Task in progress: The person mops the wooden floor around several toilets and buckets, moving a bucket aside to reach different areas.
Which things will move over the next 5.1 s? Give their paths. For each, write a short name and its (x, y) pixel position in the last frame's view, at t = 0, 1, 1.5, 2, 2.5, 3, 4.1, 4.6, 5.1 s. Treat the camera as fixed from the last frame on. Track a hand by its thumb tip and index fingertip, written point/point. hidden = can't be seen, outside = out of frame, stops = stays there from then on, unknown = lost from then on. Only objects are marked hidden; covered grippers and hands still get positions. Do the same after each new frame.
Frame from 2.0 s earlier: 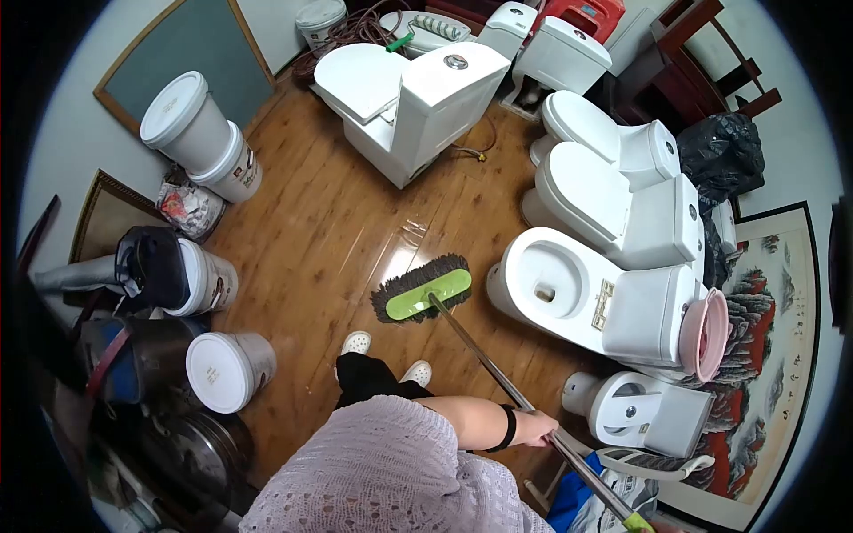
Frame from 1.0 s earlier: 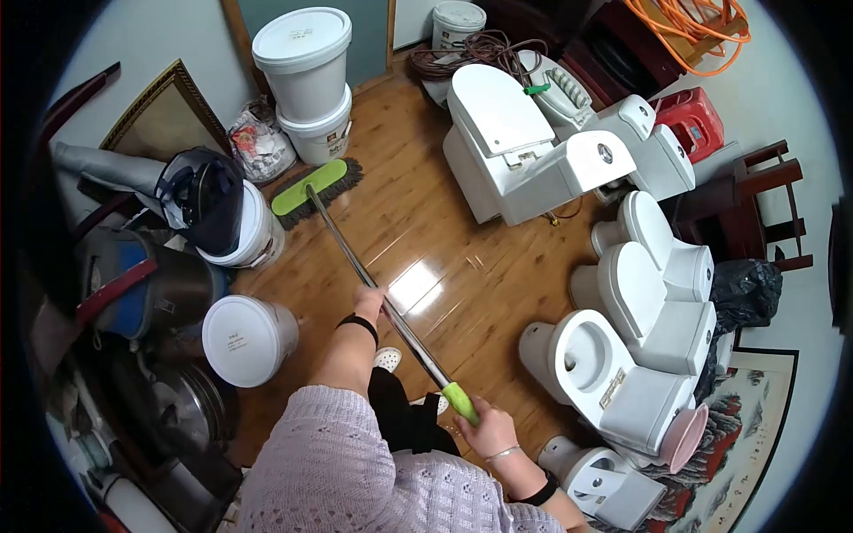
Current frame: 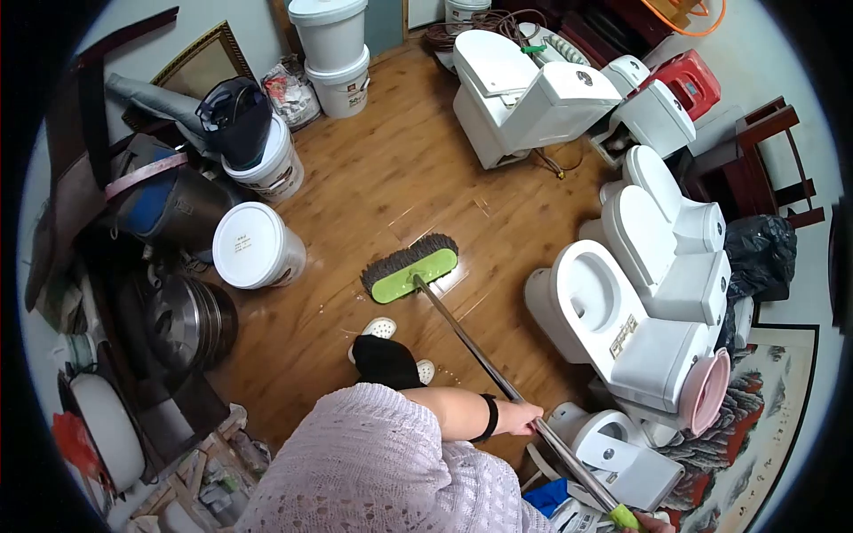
green flat mop with metal handle: (416, 277) (271, 195) (283, 309) (226, 435) (257, 419) (338, 322) (299, 216) (302, 148) (350, 164)
left hand: (540, 412)/(536, 412) (379, 288)/(376, 292) (457, 356)/(453, 363) (327, 398)/(330, 399) (395, 386)/(396, 384) (508, 339)/(509, 352) (222, 341)/(225, 336) (182, 274)/(182, 274) (194, 233)/(193, 235)
right hand: (633, 521)/(638, 511) (426, 432)/(443, 402) (592, 524)/(601, 483) (431, 469)/(407, 447) (535, 457)/(519, 433) (638, 503)/(647, 475) (702, 231)/(713, 212) (625, 10)/(646, 30) (729, 173)/(732, 189)

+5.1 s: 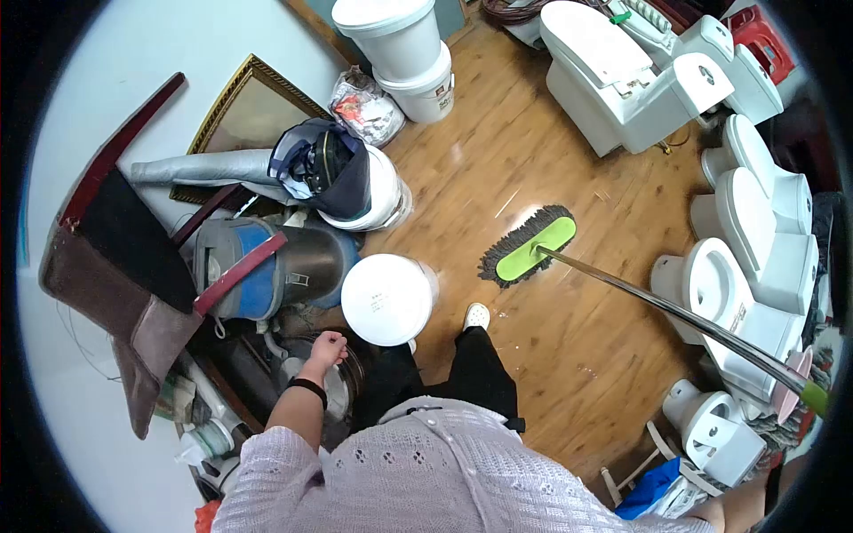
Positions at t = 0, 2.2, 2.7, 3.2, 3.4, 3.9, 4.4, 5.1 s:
green flat mop with metal handle: (537, 249) hidden (533, 243) (525, 215) (535, 180) (547, 155) (548, 145) (542, 155)
white lidded bucket: (388, 298) hidden (448, 266) (450, 269) (449, 269) (450, 263) (463, 226) (470, 198)

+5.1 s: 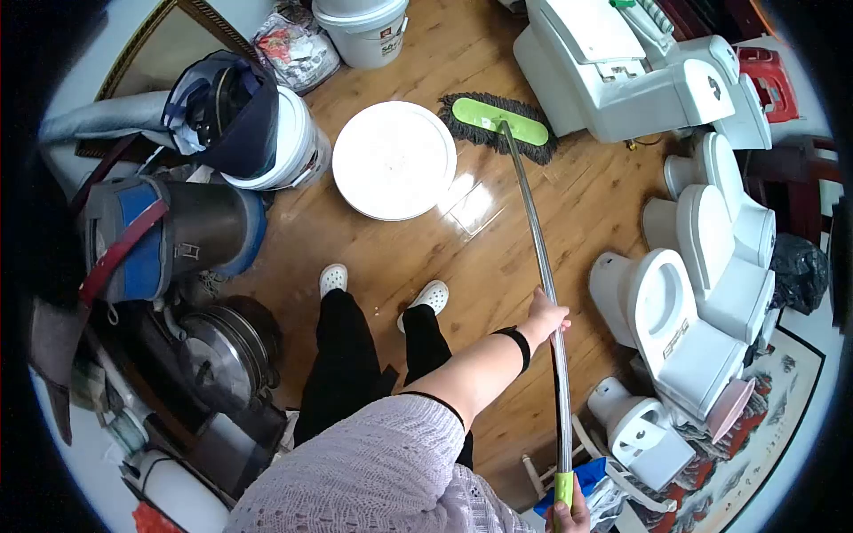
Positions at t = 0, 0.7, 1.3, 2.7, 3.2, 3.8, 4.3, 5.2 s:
green flat mop with metal handle: (501, 123) (329, 344) (212, 368) (246, 432) (307, 484) (256, 448) (283, 441) (361, 490)
left hand: (565, 310)/(543, 294) (491, 483)/(485, 474) (371, 414)/(366, 403) (373, 434)/(373, 433) (456, 499)/(453, 502) (398, 456)/(399, 452) (437, 483)/(435, 481) (466, 498)/(464, 494)
right hand: (564, 504)/(569, 485) outside outside outside outside outside outside outside

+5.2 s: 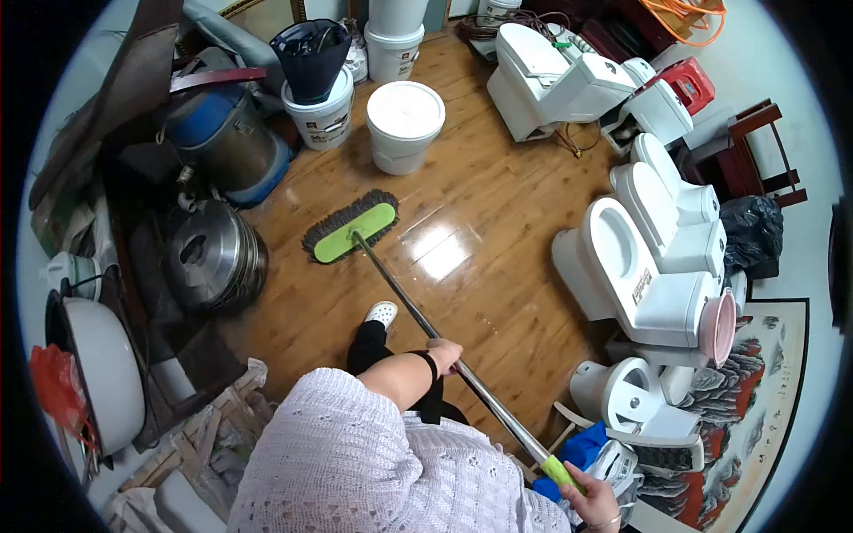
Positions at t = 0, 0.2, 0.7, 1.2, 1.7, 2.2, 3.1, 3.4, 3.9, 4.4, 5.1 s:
green flat mop with metal handle: (355, 233) (412, 292) (420, 293) (317, 173) (317, 197) (391, 352) (486, 286) (578, 341) (629, 374) (626, 386) (655, 368)
left hand: (457, 350)/(455, 348) (523, 405)/(513, 414) (531, 405)/(527, 401) (416, 277)/(412, 278) (393, 309)/(387, 309) (514, 449)/(507, 454) (477, 403)/(483, 407) (526, 446)/(525, 447) (560, 454)/(556, 451) (558, 486)/(552, 485) (596, 451)/(590, 452)
right hand: (562, 493)/(568, 469) (608, 528)/(609, 515) (639, 522)/(641, 509) (501, 412)/(514, 384) (461, 456)/(472, 420) outside/(620, 523) outside/(580, 532) outside outside outside outside

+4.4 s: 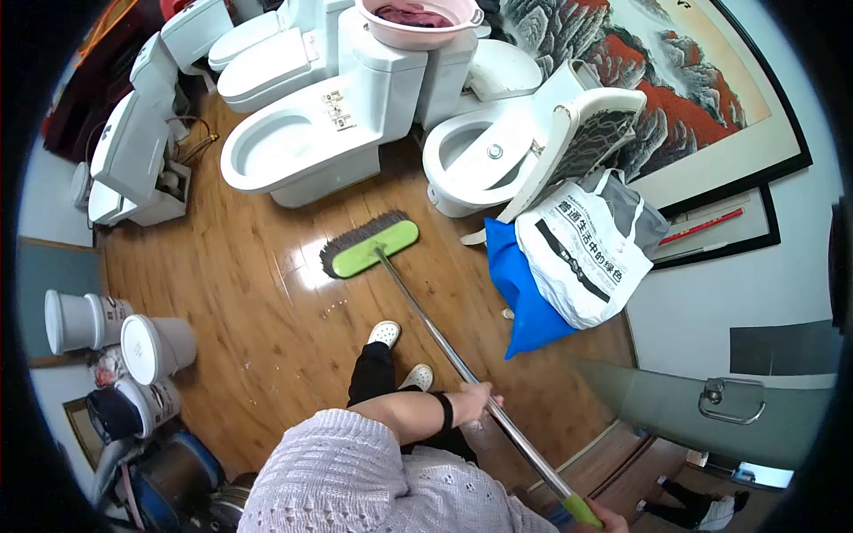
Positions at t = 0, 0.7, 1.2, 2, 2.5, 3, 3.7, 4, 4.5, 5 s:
green flat mop with metal handle: (376, 249) (368, 187) (390, 276) (413, 389) (457, 408) (365, 503) (470, 493) outside (534, 526) (574, 531)
left hand: (489, 387)/(486, 389) (467, 318)/(466, 323) (494, 349)/(498, 354) (489, 387)/(490, 384) (588, 413)/(588, 413) (442, 430)/(444, 430) (546, 376)/(547, 375) (503, 442)/(505, 442) (547, 450)/(551, 449) (553, 458)/(549, 456)
right hand: (587, 522)/(590, 503) (562, 477)/(573, 449) (647, 450)/(648, 421) (681, 439)/(674, 440) (735, 492)/(727, 493) (642, 509)/(639, 499) (759, 368)/(747, 375) (682, 460)/(683, 442) (728, 475)/(728, 455) (656, 516)/(658, 498)

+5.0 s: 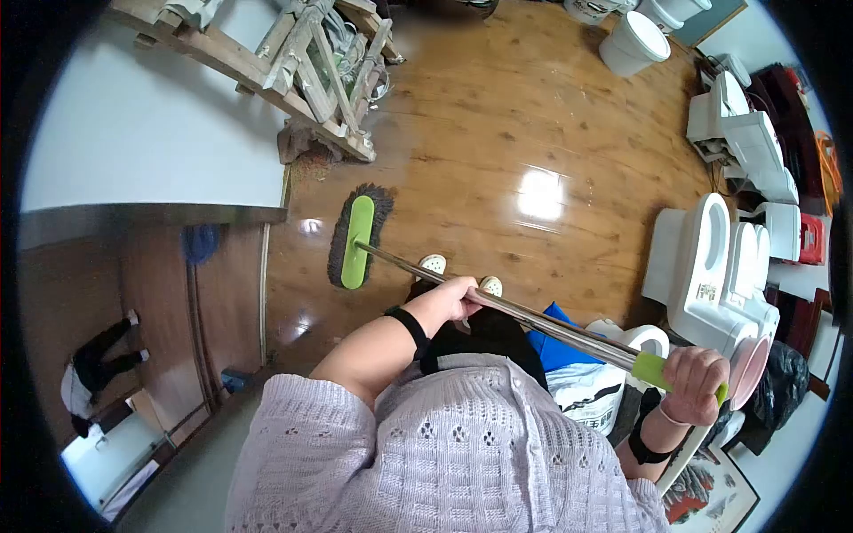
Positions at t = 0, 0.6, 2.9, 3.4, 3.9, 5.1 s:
green flat mop with metal handle: (357, 243) (540, 301) hidden (753, 301) (532, 370) (280, 346)
frosted glass door: (187, 480) (187, 480) hidden (265, 332) (180, 340) (158, 425)
left hand: (478, 290)/(483, 288) (401, 334)/(398, 340) unknown
right hand: (708, 401)/(702, 406) (769, 417)/(763, 410) unknown

